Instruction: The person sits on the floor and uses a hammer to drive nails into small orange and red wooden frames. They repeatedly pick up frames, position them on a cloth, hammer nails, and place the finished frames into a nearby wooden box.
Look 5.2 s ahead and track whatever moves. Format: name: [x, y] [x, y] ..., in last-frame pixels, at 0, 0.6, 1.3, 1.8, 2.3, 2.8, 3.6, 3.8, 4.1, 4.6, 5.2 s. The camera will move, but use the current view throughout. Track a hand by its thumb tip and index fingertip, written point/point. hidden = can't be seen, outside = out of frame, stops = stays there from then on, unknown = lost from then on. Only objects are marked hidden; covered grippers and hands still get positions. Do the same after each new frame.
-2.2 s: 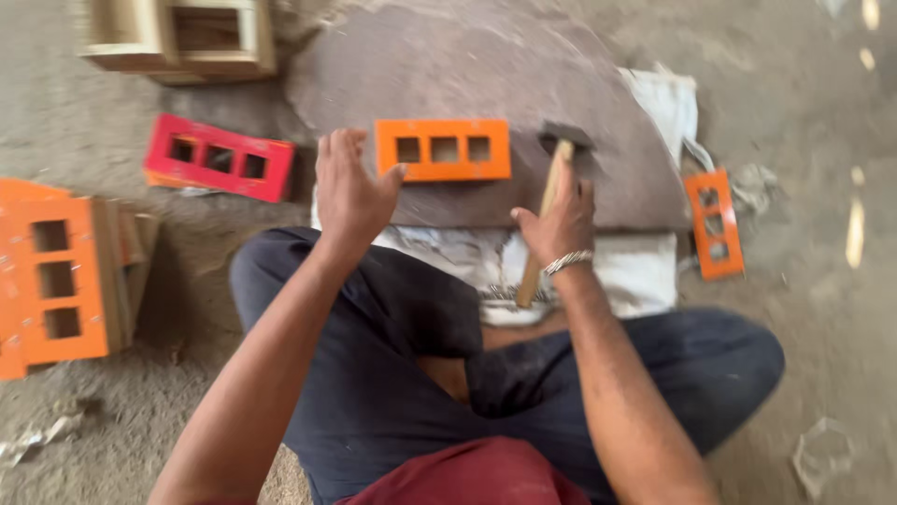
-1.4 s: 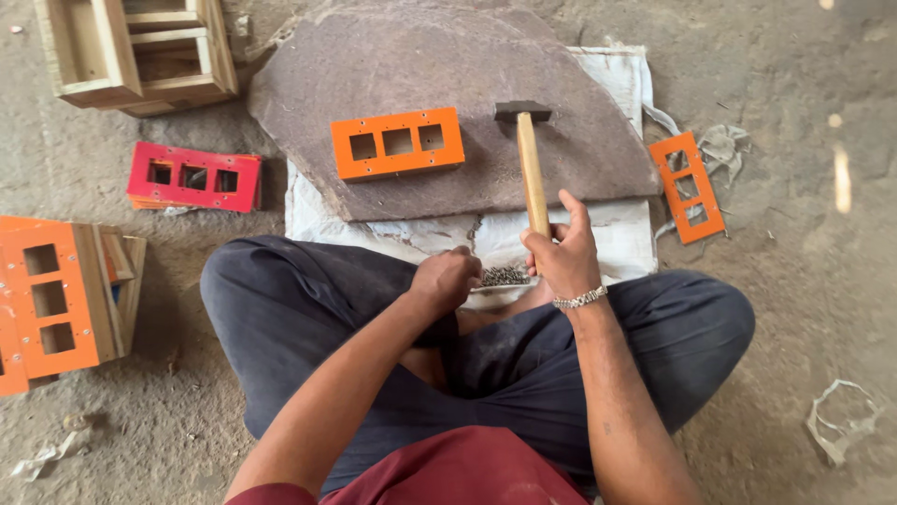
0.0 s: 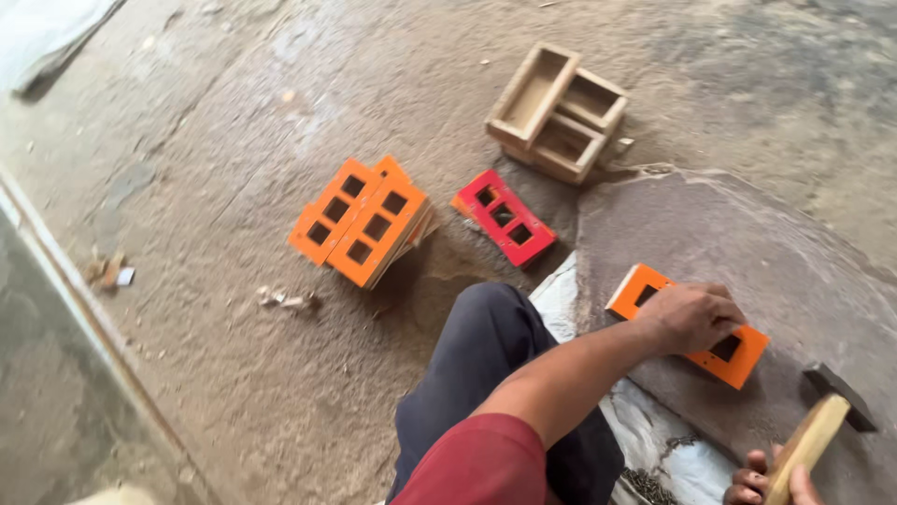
hammer with wooden handle: [809, 442] [755, 417] [758, 401] [752, 402] [796, 396] [794, 397] [823, 418] [829, 423] [806, 482] [811, 492] [801, 474]
wooden box with orange faceplate: [687, 327] [668, 327] [675, 329] [674, 329] [685, 324] [694, 324] [707, 323] [708, 331] [685, 326] stops
left hand: [751, 322]/[759, 317] [721, 316]/[740, 307] [721, 327]/[734, 292] [722, 330]/[739, 290] [718, 312]/[735, 271] [722, 304]/[730, 279] [641, 327]/[709, 261] [636, 333]/[688, 288] [661, 444]/[681, 430] [642, 504]/[642, 503] [667, 306]/[671, 304]
right hand: [800, 450]/[746, 438] [702, 484]/[760, 465] [707, 460]/[765, 430] [717, 462]/[773, 432] [750, 464]/[813, 435] [738, 451]/[792, 435] [710, 339]/[734, 331] [775, 446]/[802, 432] [769, 503]/[803, 490] outside/[812, 492] [760, 490]/[809, 477]

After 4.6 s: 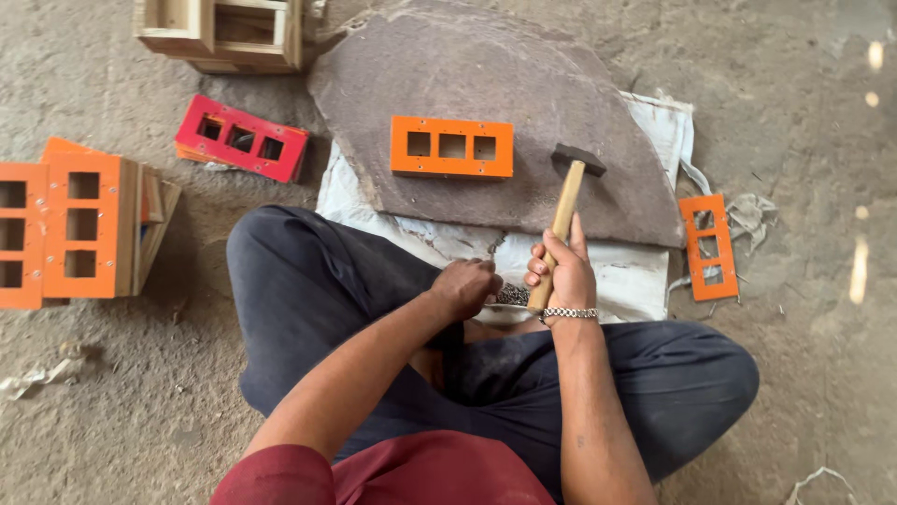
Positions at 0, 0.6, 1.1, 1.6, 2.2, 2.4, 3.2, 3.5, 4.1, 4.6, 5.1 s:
hammer with wooden handle: [566, 208] [557, 200] [549, 196] [467, 174] [438, 157] [435, 164] [450, 165] [501, 178] [536, 218] [537, 222] [534, 183]
wooden box with orange faceplate: [451, 147] [451, 147] [447, 146] [445, 149] [440, 151] [439, 152] [429, 146] [432, 147] [430, 151] [442, 151] [435, 153]
left hand: [490, 296]/[491, 295] [421, 132]/[424, 128] [409, 113]/[414, 109] [406, 119]/[412, 116] [402, 123]/[383, 80] [404, 124]/[382, 79] [380, 118]/[364, 92] [408, 133]/[395, 95] [455, 220]/[435, 194] [426, 176]/[445, 126] [441, 183]/[428, 142]
right hand: [549, 234]/[570, 208] [539, 227]/[564, 200] [523, 233]/[560, 203] [457, 238]/[479, 193] [440, 219]/[449, 169] [443, 223]/[451, 174] [465, 214]/[485, 173] [485, 244]/[511, 199] [509, 253]/[548, 221] [511, 253]/[548, 223] [507, 255]/[538, 208]

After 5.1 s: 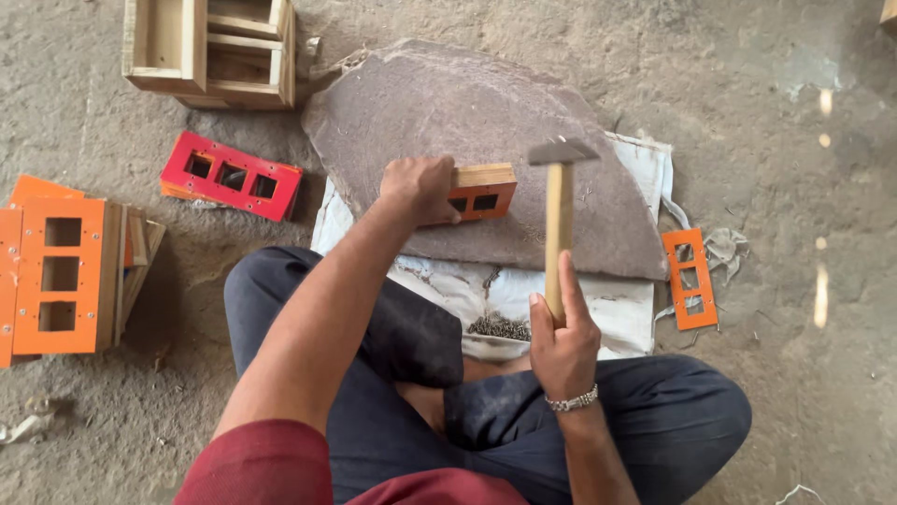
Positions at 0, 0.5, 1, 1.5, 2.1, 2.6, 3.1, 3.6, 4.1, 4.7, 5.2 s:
hammer with wooden handle: [559, 227] [503, 229] [548, 254] [552, 260] [553, 259] [552, 250] [549, 243] [524, 208] [513, 204] [520, 197] [510, 198]
wooden box with orange faceplate: [455, 194] [457, 190] [441, 164] [446, 190] [446, 190] [447, 179] [446, 176] [443, 177] stops
left hand: [458, 221]/[444, 180] [457, 218]/[443, 179] [458, 205]/[452, 137] [488, 290]/[493, 269] [498, 295]/[499, 297] [474, 156]/[476, 151] [482, 162]/[482, 158] [474, 158]/[478, 139] [473, 156]/[466, 125] [461, 150]/[454, 110] [450, 144]/[447, 112]
right hand: [533, 296]/[564, 252] [513, 292]/[529, 244] [526, 299]/[557, 256] [531, 297]/[563, 261] [531, 293]/[562, 255] [530, 286]/[563, 251] [527, 283]/[559, 241] [514, 273]/[536, 225] [508, 265]/[528, 218] [517, 258]/[540, 211] [508, 251]/[525, 208]

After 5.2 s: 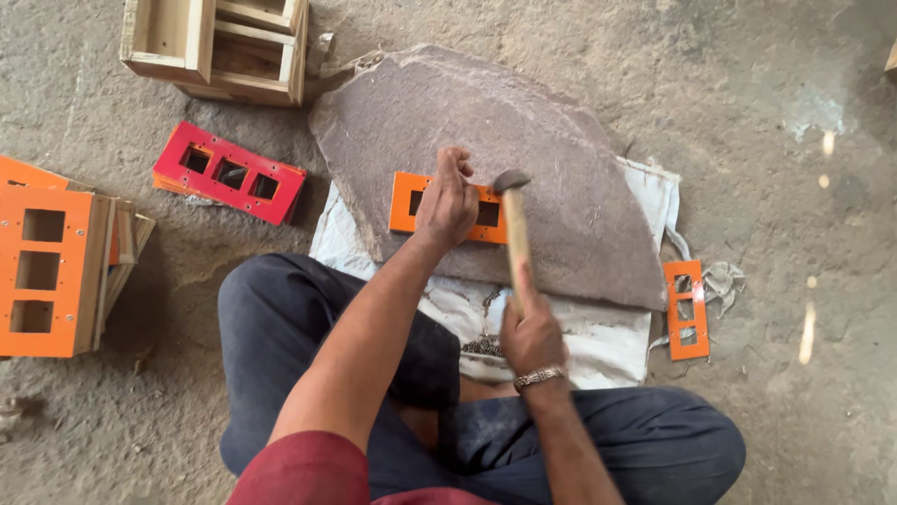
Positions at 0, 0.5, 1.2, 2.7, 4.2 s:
hammer with wooden handle: [519, 245] [548, 252] [574, 296] [565, 265] [508, 207]
left hand: [462, 183]/[461, 153] [464, 184]/[463, 157] [483, 351]/[486, 347] [433, 172]/[434, 167] [417, 168]/[409, 125]
right hand: [512, 298]/[533, 257] [531, 310]/[558, 266] [552, 325]/[585, 293] [536, 314]/[573, 276] [501, 279]/[528, 225]

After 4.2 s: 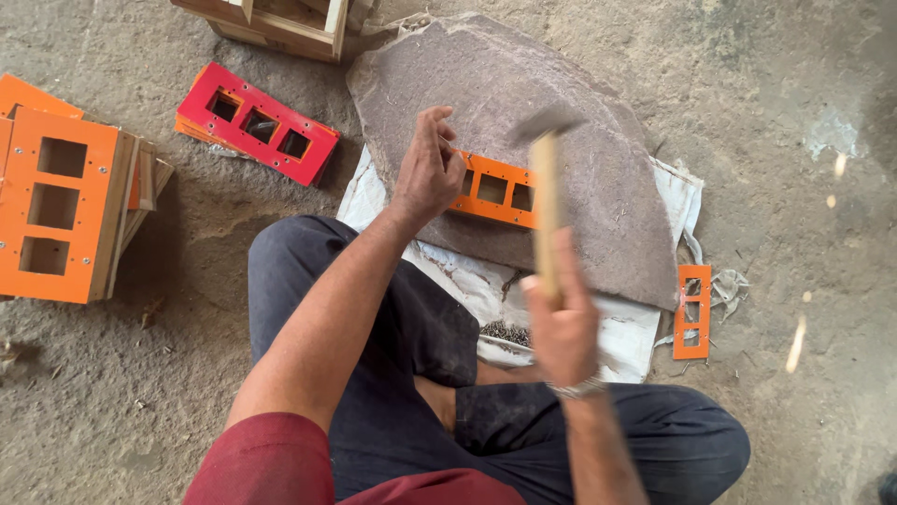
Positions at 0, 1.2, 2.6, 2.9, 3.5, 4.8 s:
hammer with wooden handle: [548, 210] [578, 269] hidden [568, 246] [565, 251] [583, 280]
wooden box with orange faceplate: [491, 189] [491, 192] outside stops
open plain wooden box: [213, 7] [213, 7] outside [315, 31] [475, 198] [475, 184]
left hand: [449, 157]/[448, 112] [498, 198]/[515, 148] [228, 5]/outside [348, 107]/[353, 114] [470, 189]/[479, 172] [446, 200]/[455, 147]
right hand: [532, 282]/[566, 231] [549, 315]/[591, 274] unknown

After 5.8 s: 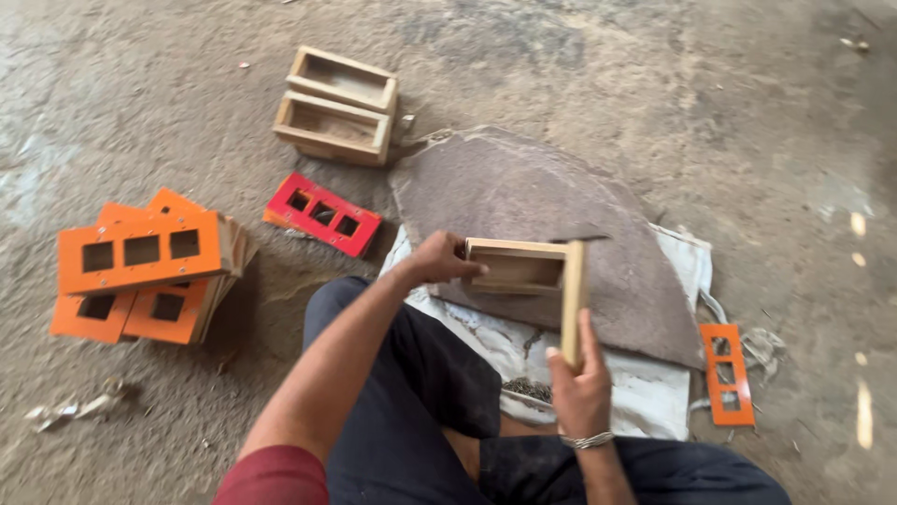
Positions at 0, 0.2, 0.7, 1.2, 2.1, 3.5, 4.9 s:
hammer with wooden handle: [573, 297] [588, 315] [581, 314] [583, 318] [586, 310] [586, 310] [607, 325]
open plain wooden box: [519, 267] [507, 269] [507, 269] [507, 269] [500, 280] [494, 265] [485, 264]
red three-hole faceplate: [322, 213] [322, 213] [337, 212] [498, 258] [500, 266] [497, 251] [494, 254]
left hand: [487, 269]/[464, 264] [410, 224]/[386, 227] [384, 239]/[361, 237] [553, 278]/[522, 285] [469, 258]/[453, 214] [465, 272]/[451, 253] [535, 389]/[532, 385]
right hand: [554, 353]/[586, 313] [568, 337]/[597, 311] [550, 343]/[581, 325] [546, 342]/[591, 328] [522, 310]/[568, 249] [507, 290]/[562, 231] [593, 364]/[623, 340]

